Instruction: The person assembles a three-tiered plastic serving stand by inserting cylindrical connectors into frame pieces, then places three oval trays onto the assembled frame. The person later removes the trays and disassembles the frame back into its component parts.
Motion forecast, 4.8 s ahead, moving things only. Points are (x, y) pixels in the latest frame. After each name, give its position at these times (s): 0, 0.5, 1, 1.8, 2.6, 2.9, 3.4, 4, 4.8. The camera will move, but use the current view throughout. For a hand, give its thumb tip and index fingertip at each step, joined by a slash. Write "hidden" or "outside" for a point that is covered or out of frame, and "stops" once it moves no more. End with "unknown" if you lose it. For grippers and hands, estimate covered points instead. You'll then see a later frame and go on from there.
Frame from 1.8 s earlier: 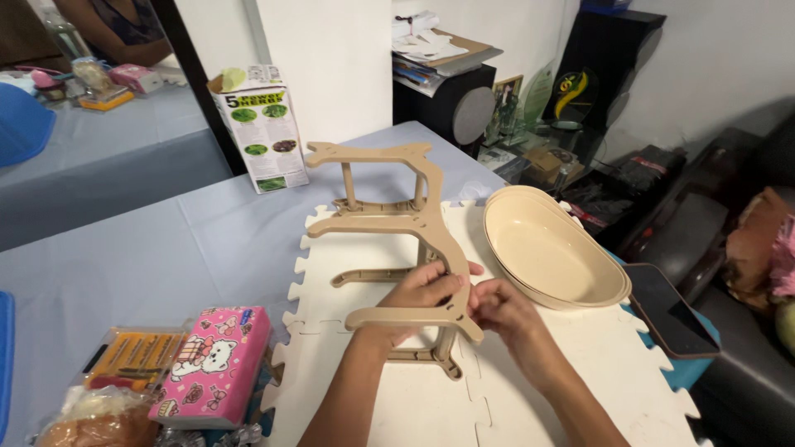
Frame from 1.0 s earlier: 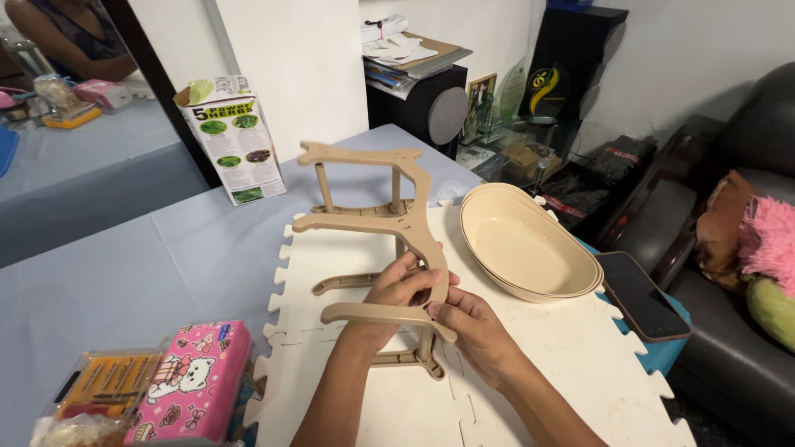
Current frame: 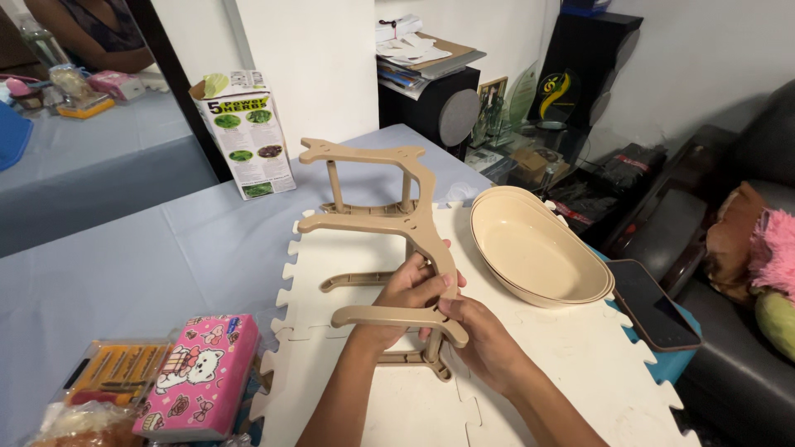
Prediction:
tan plastic stand frame: (412, 246) (412, 246) (409, 245) (413, 246) (411, 251) (409, 250) (410, 248) (415, 246) (424, 275)
left hand: (447, 277)/(446, 244) (442, 275)/(446, 242) (446, 276)/(442, 240) (448, 282)/(446, 243) (442, 281)/(458, 261) (442, 285)/(455, 265) (436, 297)/(445, 279) (441, 283)/(448, 278) (422, 275)/(418, 265)
right hand: (447, 300)/(427, 315) (455, 292)/(427, 309) (450, 308)/(424, 333) (444, 304)/(428, 312) (442, 305)/(428, 306) (494, 253)/(494, 302) (443, 231)/(458, 283) (466, 197)/(466, 202) (433, 249)/(425, 234)

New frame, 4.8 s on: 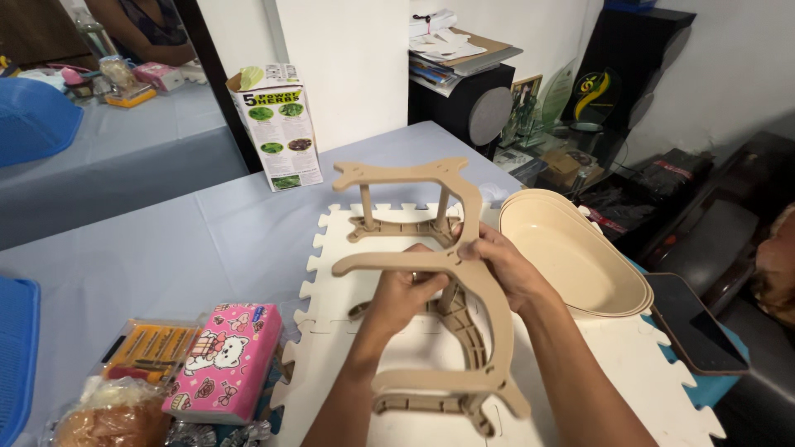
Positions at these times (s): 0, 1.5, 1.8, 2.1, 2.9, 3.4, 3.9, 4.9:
tan plastic stand frame: (453, 276) (461, 295) (452, 301) (454, 306) (475, 376) (480, 380) stops
left hand: (451, 275)/(448, 265) (446, 291)/(447, 270) (444, 295)/(446, 274) (448, 304)/(451, 281) (462, 337)/(460, 334) (455, 274)/(459, 262) (455, 274)/(457, 260) (449, 275)/(450, 266)
right hand: (464, 250)/(456, 233) (461, 174)/(471, 216) (449, 177)/(472, 220) (439, 213)/(457, 256) (481, 224)/(477, 230) (473, 235)/(469, 239) (474, 235)/(471, 240) (441, 164)/(463, 210)

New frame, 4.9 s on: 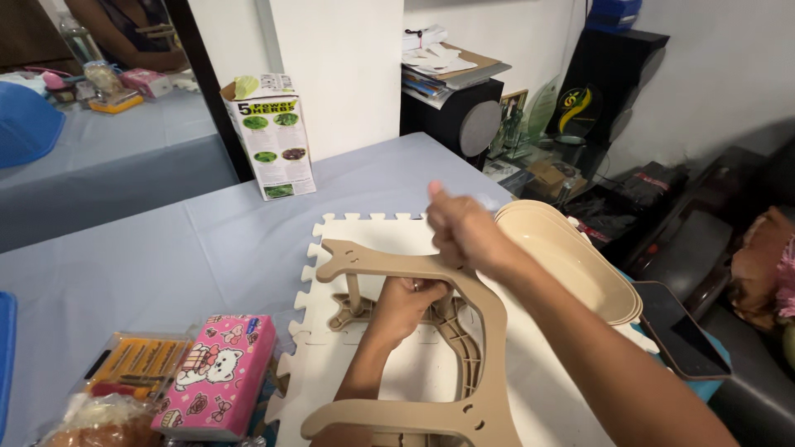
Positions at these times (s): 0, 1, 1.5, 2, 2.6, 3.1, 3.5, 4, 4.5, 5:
tan plastic stand frame: (482, 391) (498, 397) (525, 395) (533, 395) (534, 398) (536, 396) (539, 408) (526, 408) (514, 376) (520, 275)
left hand: (446, 286)/(447, 277) (435, 286)/(438, 288) (434, 273)/(437, 259) (438, 276)/(442, 262) (420, 271)/(430, 251) (423, 263)/(414, 231) (425, 267)/(415, 230) (447, 288)/(442, 291) (420, 265)/(417, 269) (381, 250)/(378, 261)
right hand: (439, 177)/(461, 222) (447, 278)/(446, 253) (468, 298)/(475, 269) (447, 274)/(442, 245) (457, 270)/(453, 248) (418, 182)/(440, 219) (417, 188)/(441, 223) (515, 292)/(502, 284) (556, 383)/(547, 366) (533, 326)/(534, 278)

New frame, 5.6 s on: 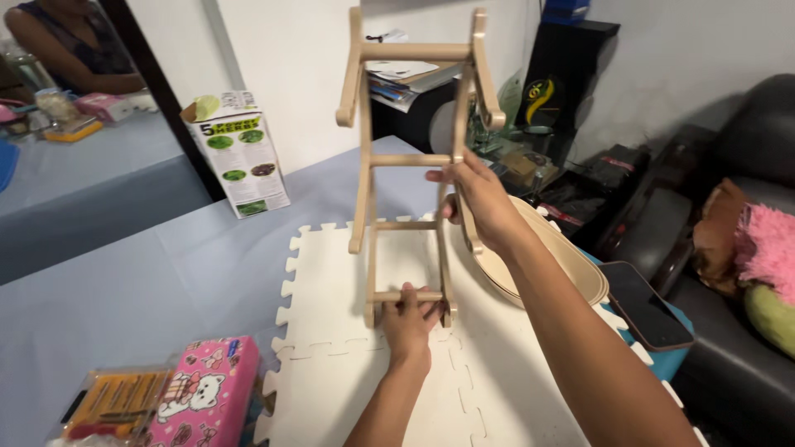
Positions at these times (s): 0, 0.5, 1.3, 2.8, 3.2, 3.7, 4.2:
beige oval tray: (553, 255) (553, 255) (553, 255) (541, 269) (424, 260) (418, 253) (416, 252)
beige oval tray: hidden hidden hidden hidden (416, 272) (411, 264) (412, 252)
left hand: (408, 289)/(410, 287) (410, 292)/(412, 292) (421, 290)/(441, 301) (397, 330)/(371, 281) (392, 320)/(348, 277) (409, 308)/(330, 267) (395, 300)/(330, 263)
right hand: (447, 166)/(440, 148) (628, 230)/(601, 229) (477, 321)/(470, 292) (534, 331)/(535, 317) (482, 309)/(467, 298) (442, 303)/(439, 290) (433, 300)/(434, 291)

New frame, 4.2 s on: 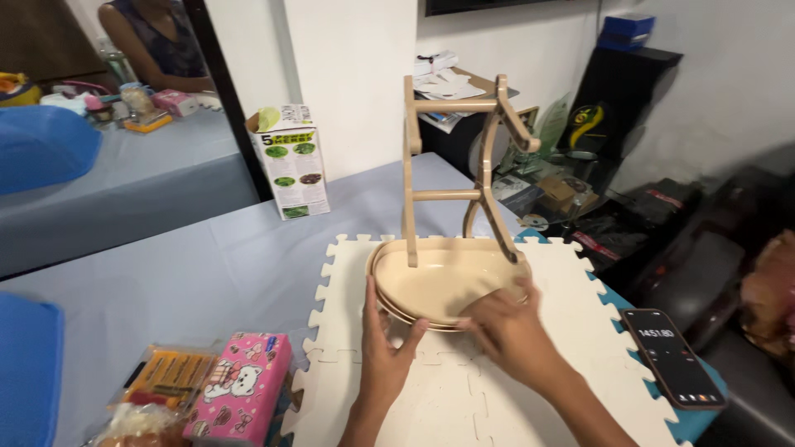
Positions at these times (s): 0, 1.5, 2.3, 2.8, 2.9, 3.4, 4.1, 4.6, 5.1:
tan plastic stand frame: (445, 196) (457, 107) (411, 251) (416, 256) (416, 256) (411, 257) (489, 292) (543, 216) (534, 244)
beige oval tray: (452, 281) (467, 203) (561, 64) (471, 99) (471, 92) (473, 100) (494, 120) (509, 110) (515, 135)
beige oval tray: (450, 288) (472, 208) (468, 198) (468, 198) (468, 198) (468, 198) (471, 222) (466, 205) (464, 210)
left hand: (426, 322)/(369, 278) (424, 322)/(406, 302) (420, 332)/(402, 305) (424, 336)/(414, 313) (425, 335)/(415, 309) (419, 337)/(410, 314) (402, 325)/(401, 315) (367, 308)/(341, 288) (394, 332)/(379, 318)
right hand: (463, 327)/(464, 318) (475, 251)/(483, 249) (618, 118)/(632, 126) (490, 134)/(485, 123) (486, 137)/(477, 124) (633, 89)/(612, 74) (509, 269)/(504, 259) (519, 278)/(518, 268) (514, 305)/(523, 301)

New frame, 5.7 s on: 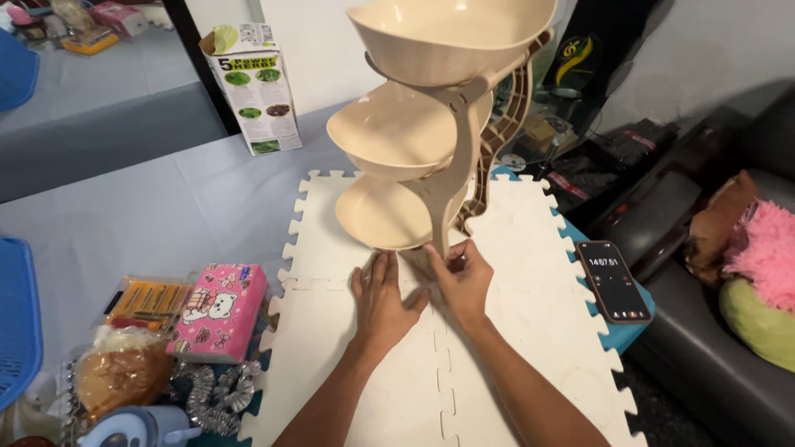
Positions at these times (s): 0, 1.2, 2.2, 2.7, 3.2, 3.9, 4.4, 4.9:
tan plastic stand frame: (462, 174) (408, 181) (373, 157) (361, 146) (386, 190) (402, 179) stops
beige oval tray: (453, 31) (445, 36) (437, 31) (421, 1) (381, 4) (391, 7) (405, 3) (405, 3)
beige oval tray: (397, 130) (432, 134) (453, 145) (434, 116) (400, 123) stops
beige oval tray: (388, 214) (419, 212) (438, 226) (422, 206) (395, 211) (393, 208) (399, 206) (520, 195)
left hand: (424, 294)/(388, 253) (375, 254)/(370, 246) (357, 246)/(340, 222) (398, 264)/(385, 244) (415, 273)/(380, 242) (375, 261)/(368, 249) (366, 256)/(361, 243) (369, 256)/(361, 235)
right hand: (430, 249)/(445, 259) (454, 271)/(450, 256) (468, 243)/(484, 226) (435, 242)/(462, 242) (413, 269)/(408, 265) (440, 251)/(444, 261) (463, 211)/(468, 200) (573, 227)/(567, 225)

